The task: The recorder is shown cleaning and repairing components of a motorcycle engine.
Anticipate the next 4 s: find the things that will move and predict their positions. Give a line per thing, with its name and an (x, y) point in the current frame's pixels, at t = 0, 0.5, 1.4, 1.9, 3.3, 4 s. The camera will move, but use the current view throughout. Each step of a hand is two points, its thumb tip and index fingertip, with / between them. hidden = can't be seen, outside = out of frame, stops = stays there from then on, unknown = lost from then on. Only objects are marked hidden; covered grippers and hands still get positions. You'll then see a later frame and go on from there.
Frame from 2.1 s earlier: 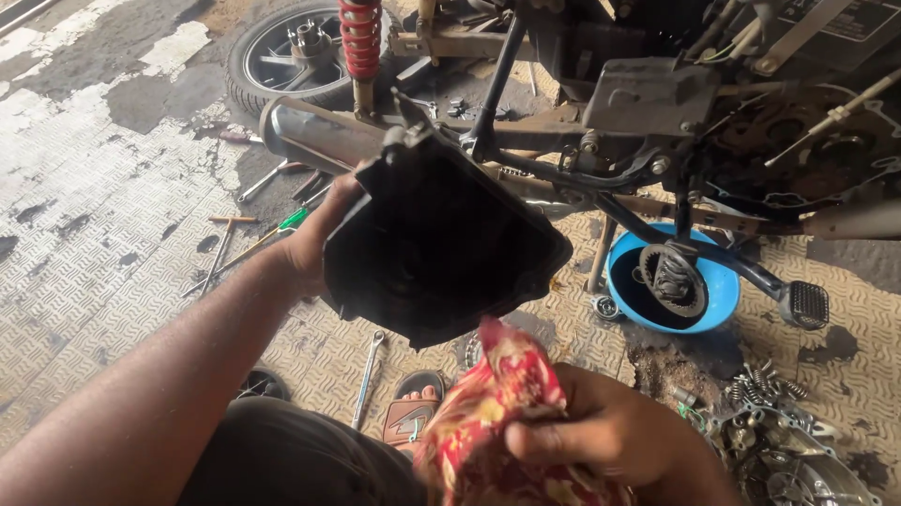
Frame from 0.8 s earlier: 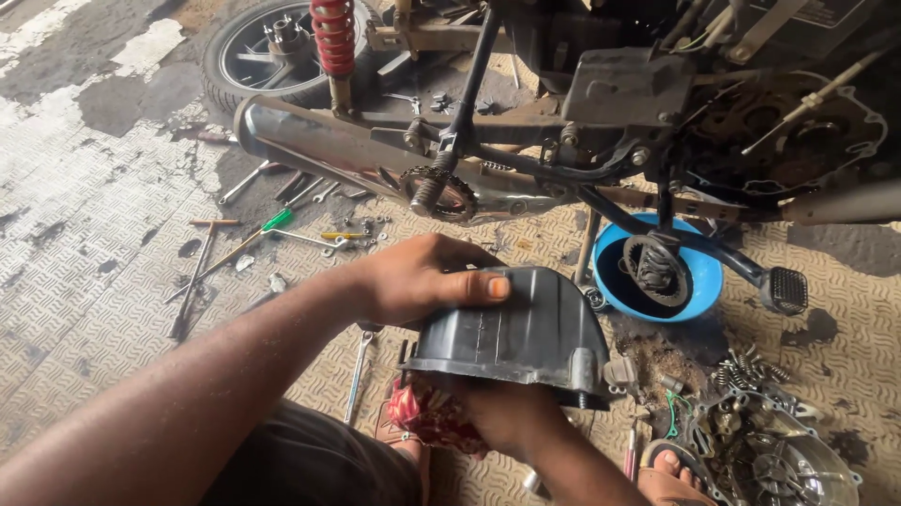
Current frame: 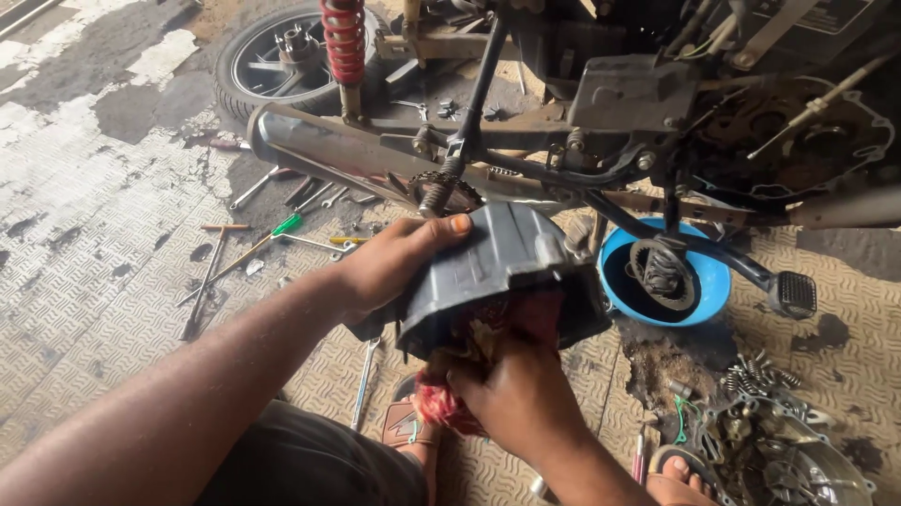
black plastic air filter housing: (496, 278) (524, 282) (561, 320) (567, 280) (496, 264) (488, 225)
red floral rag: (476, 363) (473, 391) (485, 381) (483, 397) (543, 364) (502, 464)
left hand: (463, 222)/(475, 254) (492, 232)/(497, 241) (549, 320)/(528, 238) (537, 254)/(510, 224) (453, 193)/(489, 229) (391, 158)/(464, 185)
right hand: (440, 363)/(461, 351) (477, 346)/(467, 327) (563, 299)/(526, 295) (533, 321)/(523, 301) (570, 349)/(557, 353) (581, 504)/(524, 472)

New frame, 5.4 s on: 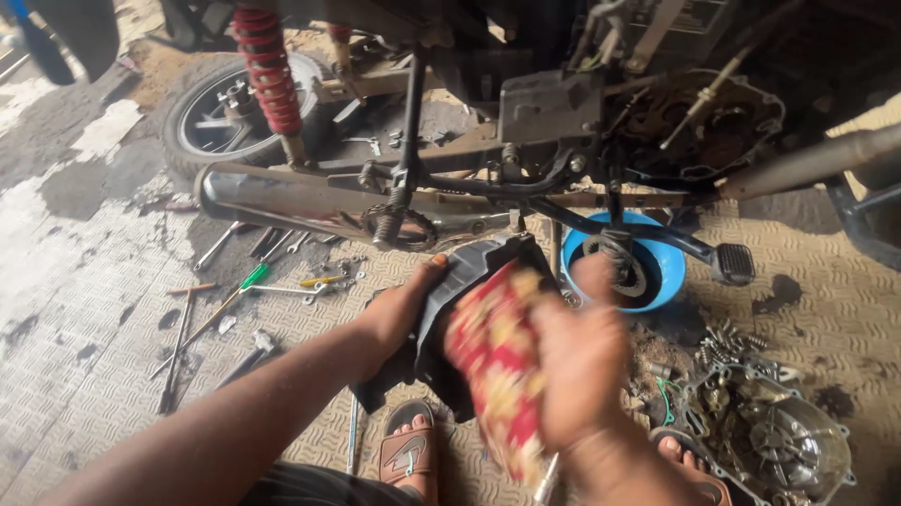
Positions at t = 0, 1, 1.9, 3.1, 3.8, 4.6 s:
black plastic air filter housing: (458, 312) (461, 330) (443, 371) (457, 321) (490, 307) (490, 309)
red floral rag: (500, 358) (491, 361) (450, 400) (492, 377) (532, 378) (518, 376)
left hand: (440, 258)/(459, 316) (455, 286)/(430, 329) (435, 308)/(418, 348) (418, 259)/(420, 323) (454, 276)/(481, 335) (446, 270)/(465, 313)
right hand: (591, 258)/(496, 284) (415, 419)/(457, 394) (401, 480)/(428, 445) (431, 364)/(444, 366) (475, 308)/(472, 319) (457, 337)/(462, 321)

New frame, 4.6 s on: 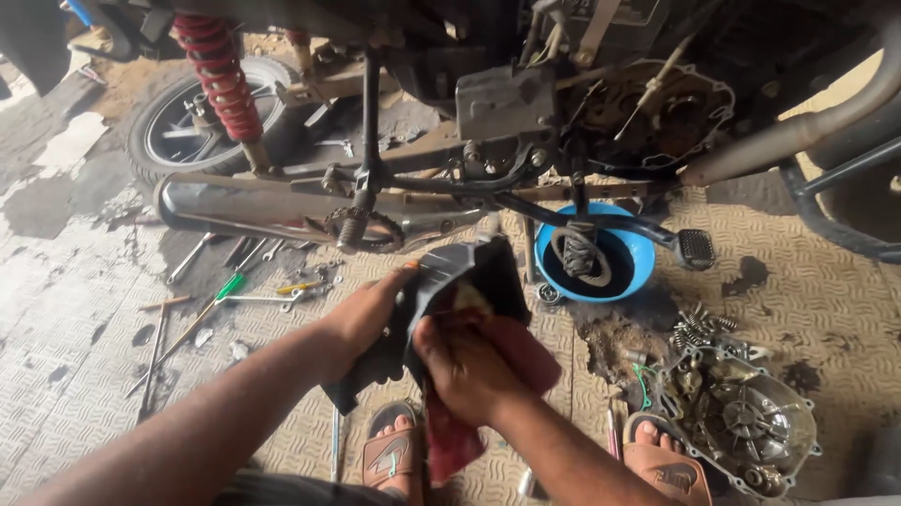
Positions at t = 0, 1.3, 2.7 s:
black plastic air filter housing: (453, 298) (438, 267) (404, 259)
red floral rag: (481, 363) (501, 307) (403, 337)
left hand: (407, 262)/(429, 304) (257, 164)/(256, 130) (386, 209)/(399, 190)
right hand: (418, 328)/(427, 312) (492, 274)/(491, 265) (366, 396)/(388, 348)

